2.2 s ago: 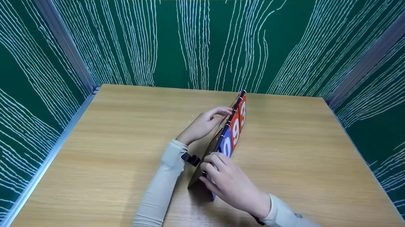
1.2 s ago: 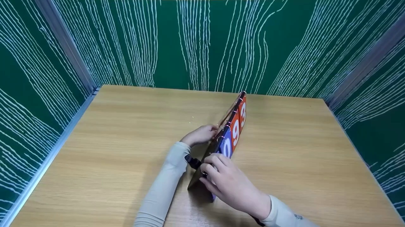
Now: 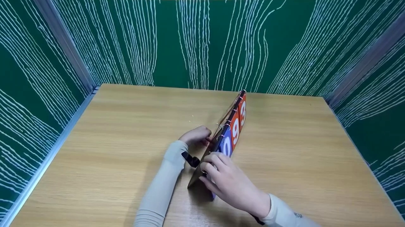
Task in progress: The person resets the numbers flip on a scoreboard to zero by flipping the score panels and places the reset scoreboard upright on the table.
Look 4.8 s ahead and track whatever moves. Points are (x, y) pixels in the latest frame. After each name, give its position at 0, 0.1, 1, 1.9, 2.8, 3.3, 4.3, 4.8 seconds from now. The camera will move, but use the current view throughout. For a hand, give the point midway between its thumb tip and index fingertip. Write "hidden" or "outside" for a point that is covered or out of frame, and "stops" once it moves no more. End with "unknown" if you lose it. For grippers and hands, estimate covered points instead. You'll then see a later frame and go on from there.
left hand: (218, 137) (218, 137) (218, 139) (217, 135) (219, 133) stops

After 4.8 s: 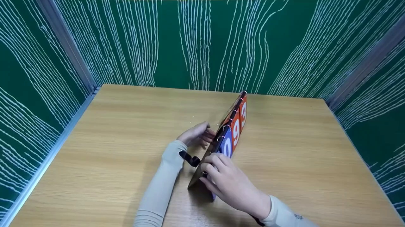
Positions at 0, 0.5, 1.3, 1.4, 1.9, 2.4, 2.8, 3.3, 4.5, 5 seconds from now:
red 9/0 number card: (222, 124) (222, 125) (222, 114) (222, 112) (223, 109) (216, 111) (213, 106) (218, 99) (235, 93) (255, 129)
left hand: (222, 131) (220, 130) (219, 124) (220, 122) (221, 115) (208, 106) (199, 95) (206, 88) (234, 102) (243, 112)

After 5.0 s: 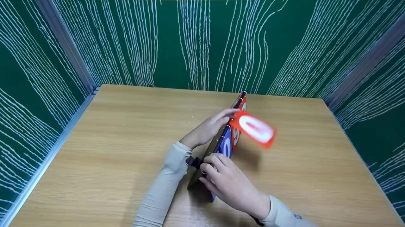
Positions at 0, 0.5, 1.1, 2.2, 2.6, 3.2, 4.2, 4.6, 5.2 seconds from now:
red 9/0 number card: (254, 129) (236, 131) stops
red 3/5 number card: hidden hidden hidden hidden (230, 109) (229, 108) (224, 105) (223, 97) (224, 85)
left hand: (242, 112) (245, 116) (238, 112) (232, 110) (234, 114) (230, 116) (220, 106) (213, 93) (217, 77)

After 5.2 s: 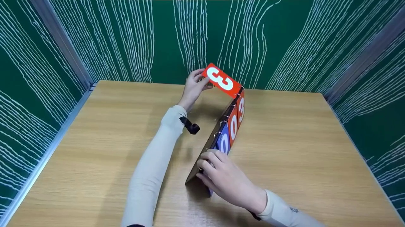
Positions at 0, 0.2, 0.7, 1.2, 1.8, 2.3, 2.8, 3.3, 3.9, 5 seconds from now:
red 3/5 number card: (221, 80) (225, 76) (229, 74) (242, 73) (260, 95) (259, 100) (241, 109) stops
left hand: (215, 72) (224, 70) (236, 72) (247, 79) (250, 95) (250, 96) (251, 99) (251, 92) (246, 90) (230, 111)

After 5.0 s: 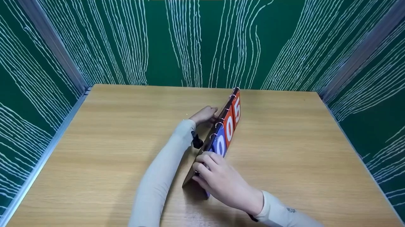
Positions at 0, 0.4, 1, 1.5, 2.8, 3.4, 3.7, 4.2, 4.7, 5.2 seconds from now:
left hand: (226, 112) (226, 113) (224, 116) (223, 115) (220, 112) stops

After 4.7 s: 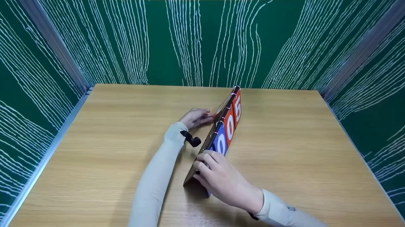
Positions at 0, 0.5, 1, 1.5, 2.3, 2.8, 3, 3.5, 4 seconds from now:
red 5/6 number card: (223, 105) (223, 104) (221, 103) (218, 96) (217, 83) (222, 78) (224, 77) (229, 75) (233, 74)
left hand: (218, 111) (218, 111) (217, 109) (211, 100) (209, 81) (223, 82) (226, 84) (234, 85) (240, 90)

